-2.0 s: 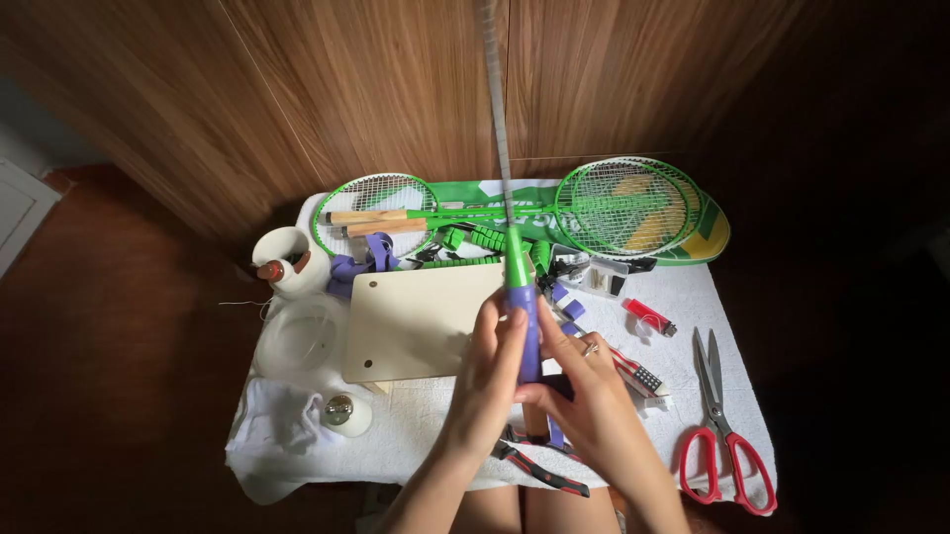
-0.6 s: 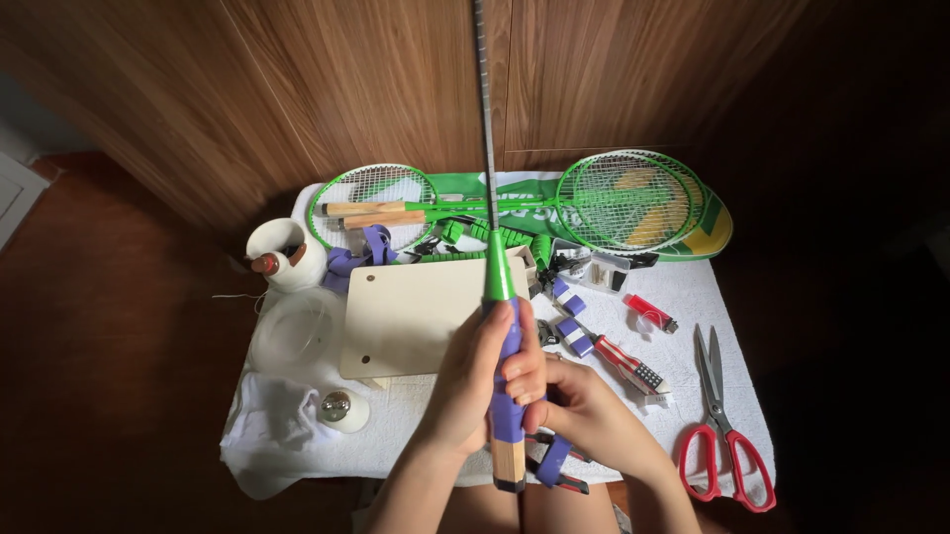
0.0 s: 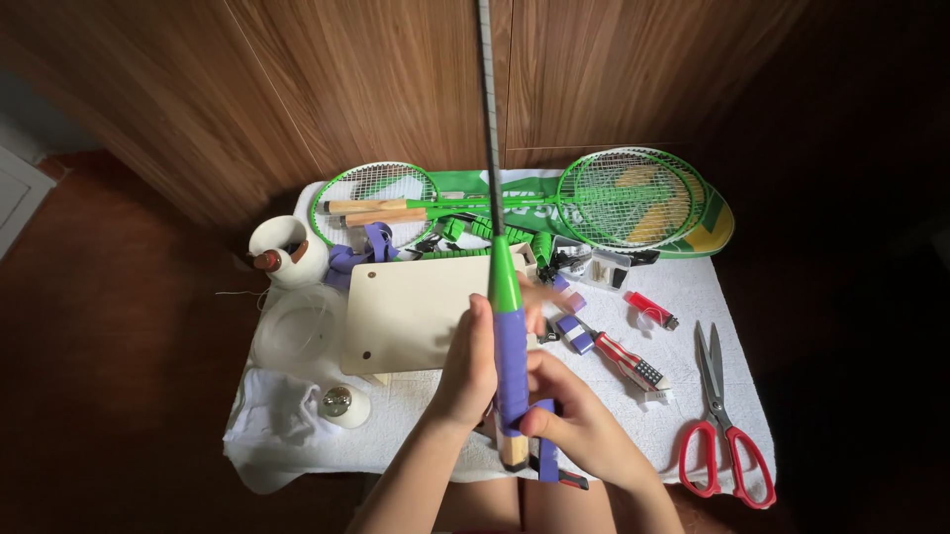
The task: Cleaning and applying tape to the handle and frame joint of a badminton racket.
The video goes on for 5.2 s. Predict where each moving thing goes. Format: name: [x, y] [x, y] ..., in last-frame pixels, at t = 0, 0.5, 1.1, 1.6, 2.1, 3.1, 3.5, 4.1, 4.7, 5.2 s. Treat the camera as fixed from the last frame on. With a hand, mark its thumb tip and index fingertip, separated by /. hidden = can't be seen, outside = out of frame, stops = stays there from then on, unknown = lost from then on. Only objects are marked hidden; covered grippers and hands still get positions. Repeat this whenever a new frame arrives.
green badminton racket with black shaft: [505, 279] [449, 253] [459, 252] [455, 272] [455, 247] [448, 239] [489, 230] [451, 227] [435, 236] [462, 230]
purple grip tape strip: [517, 392] [506, 382] [504, 397] [503, 399] [517, 376] [502, 391] [524, 373] [506, 387] [495, 390] [501, 379]
left hand: [474, 294]/[534, 291] [448, 263]/[483, 269] [448, 262]/[495, 275] [428, 274]/[494, 288] [461, 276]/[487, 269] [423, 267]/[487, 270] [445, 259]/[506, 218] [437, 245]/[492, 236] [408, 255]/[473, 244] [405, 248]/[477, 202]
right hand: [527, 422]/[503, 382] [499, 406]/[538, 390] [522, 396]/[536, 398] [530, 392]/[498, 380] [518, 384]/[537, 381] [523, 377]/[498, 370] [534, 384]/[551, 384] [543, 377]/[553, 389] [527, 373]/[523, 387] [520, 396]/[531, 393]

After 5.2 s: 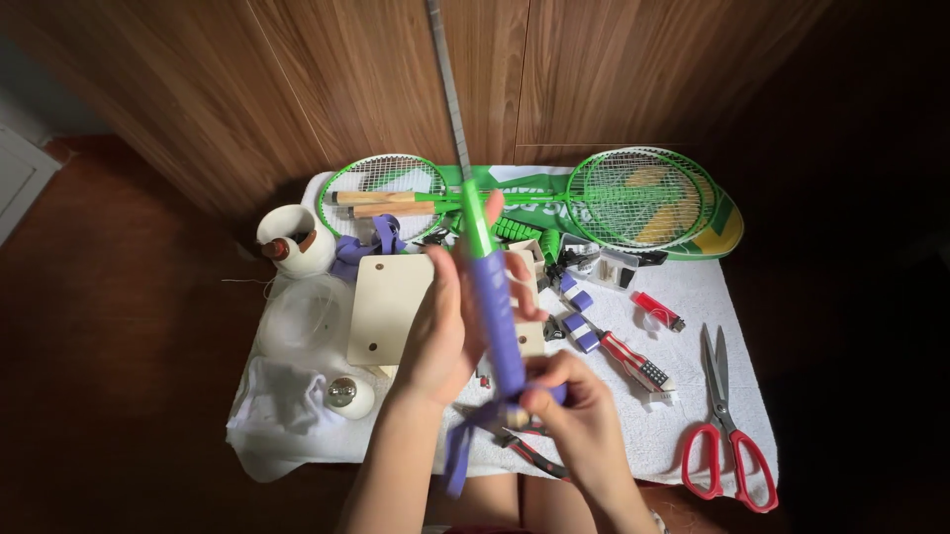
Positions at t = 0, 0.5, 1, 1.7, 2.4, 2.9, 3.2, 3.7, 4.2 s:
green badminton racket with black shaft: [477, 225] [475, 220] [454, 222] [454, 216] [467, 233] [460, 228] [494, 227] [475, 197] [460, 197]
purple grip tape strip: [511, 377] [516, 391] [512, 394] [537, 359] [514, 394] [512, 405] [524, 365] [512, 381] [515, 388]
left hand: [422, 242]/[493, 197] [464, 254]/[521, 249] [431, 255]/[515, 258] [451, 253]/[508, 251] [435, 250]/[508, 297] [432, 238]/[496, 311] [423, 250]/[507, 248] [442, 253]/[509, 296] [435, 256]/[502, 310]
right hand: [528, 394]/[538, 392] [539, 402]/[550, 399] [539, 378]/[542, 388] [532, 380]/[564, 377] [544, 388]/[550, 393] [549, 402]/[509, 385] [508, 391]/[542, 381] [520, 406]/[540, 394] [546, 374]/[560, 387]

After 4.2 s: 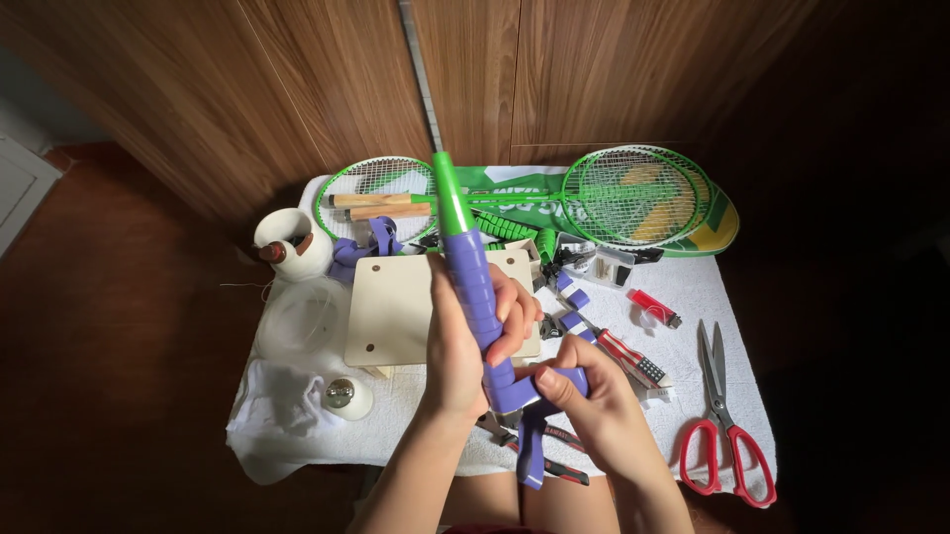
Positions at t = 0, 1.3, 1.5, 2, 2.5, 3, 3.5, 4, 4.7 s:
green badminton racket with black shaft: [451, 200] [423, 221] [428, 218] [408, 243] [429, 205] [427, 193] [444, 188] [441, 186] [455, 174]
purple grip tape strip: [512, 389] [508, 393] [507, 397] [496, 408] [516, 384] [504, 393] [505, 392] [503, 397] [508, 377]
left hand: [428, 259]/[496, 311] [425, 257]/[476, 278] [426, 256]/[478, 283] [387, 276]/[456, 317] [455, 261]/[489, 268] [434, 246]/[480, 271] [437, 234]/[488, 262] [426, 234]/[484, 264] [464, 236]/[497, 248]
right hand: [544, 374]/[558, 387] [544, 385]/[551, 390] [534, 384]/[543, 389] [521, 388]/[510, 397] [516, 396]/[538, 390] [541, 380]/[558, 392] [537, 372]/[554, 386] [529, 384]/[542, 384] [504, 384]/[533, 387]

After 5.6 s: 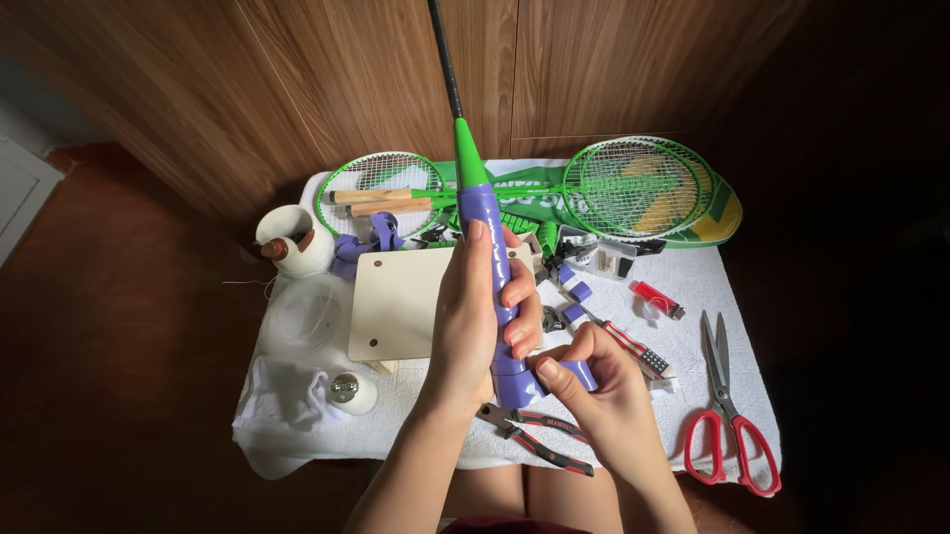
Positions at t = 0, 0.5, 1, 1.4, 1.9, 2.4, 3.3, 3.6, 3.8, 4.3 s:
green badminton racket with black shaft: [471, 165] [472, 164] [435, 211] [393, 227] [436, 181] [434, 182] [367, 285] [380, 262] [392, 243] [324, 247]
purple grip tape strip: [515, 380] [516, 379] [519, 371] [526, 373] [520, 389] [519, 396] [560, 401] [550, 399] [503, 418] [519, 404]
left hand: [472, 228]/[514, 247] [472, 229]/[514, 248] [415, 254]/[505, 307] [392, 280]/[490, 286] [425, 234]/[491, 280] [449, 237]/[480, 282] [407, 297]/[459, 401] [421, 271]/[453, 391] [440, 261]/[499, 346] [370, 334]/[468, 325]
right hand: [544, 365]/[562, 373] [545, 365]/[570, 373] [547, 385]/[562, 380] [524, 402]/[575, 394] [555, 372]/[588, 370] [557, 375]/[595, 357] [542, 418]/[553, 366] [531, 428]/[513, 361] [530, 453]/[545, 355] [524, 432]/[560, 408]

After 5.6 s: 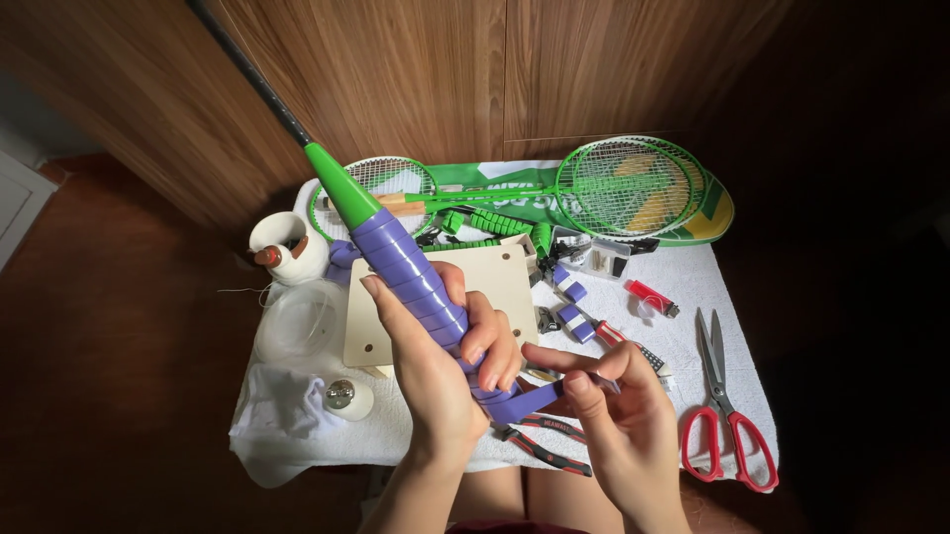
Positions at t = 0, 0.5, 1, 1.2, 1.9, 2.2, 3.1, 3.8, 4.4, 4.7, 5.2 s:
green badminton racket with black shaft: [344, 190] [345, 190] [368, 195] [332, 215] [398, 217] [356, 215] [323, 228] [284, 291] [259, 260] [281, 249] [298, 252]
purple grip tape strip: [508, 403] [507, 407] [468, 344] [458, 348] [487, 345] [477, 337] [455, 338] [413, 365] [400, 358] [407, 350] [424, 352]
left hand: [362, 282]/[458, 300] [364, 280]/[456, 300] [408, 279]/[470, 327] [394, 299]/[459, 339] [424, 344]/[511, 318] [442, 312]/[495, 339] [413, 310]/[475, 336] [374, 358]/[436, 369] [331, 338]/[427, 368] [345, 325]/[436, 361] [364, 329]/[448, 362]
right hand: [577, 375]/[591, 385] [573, 388]/[587, 393] [549, 382]/[549, 385] [562, 382]/[565, 385] [538, 400]/[558, 399] [527, 415]/[546, 414] [493, 451]/[509, 420] [611, 363]/[615, 356] [620, 352]/[658, 323] [490, 484]/[543, 422] [516, 428]/[525, 420]

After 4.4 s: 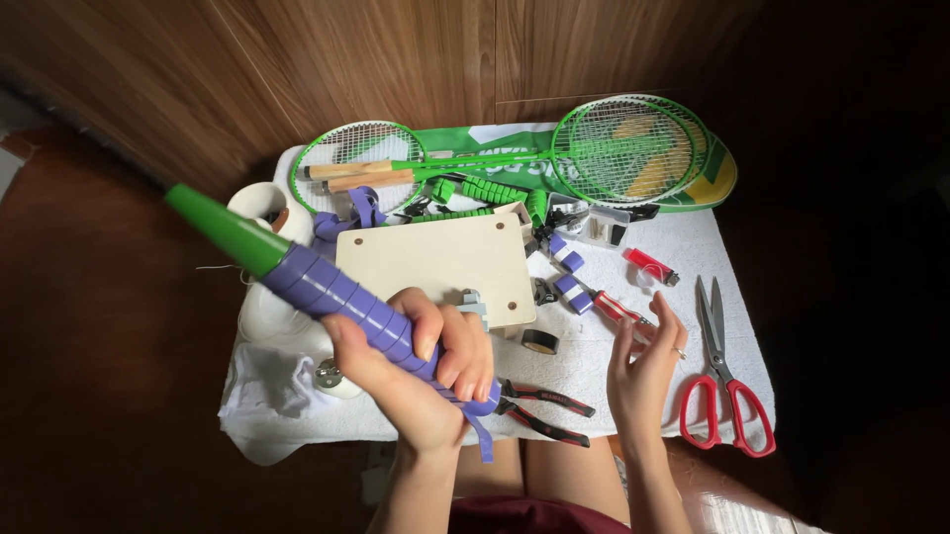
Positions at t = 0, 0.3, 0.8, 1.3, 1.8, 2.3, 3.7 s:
green badminton racket with black shaft: [235, 237] [259, 225] [278, 228] [312, 212] [298, 216] [281, 262] [481, 215]
purple grip tape strip: [393, 338] [401, 330] [419, 331] [434, 323] [430, 326] [421, 349] [514, 331]
left hand: [319, 319]/[423, 348] [334, 306]/[433, 341] [354, 309]/[445, 341] [378, 296]/[457, 335] [369, 299]/[453, 339] [357, 355]/[457, 374] [505, 338]/[542, 372]
right hand: [621, 325]/[661, 295] [491, 462]/[544, 400] [516, 406]/[526, 398] [523, 386]/[524, 388] [532, 381]/[528, 383] [530, 396]/[529, 393] [551, 383]/[518, 385]

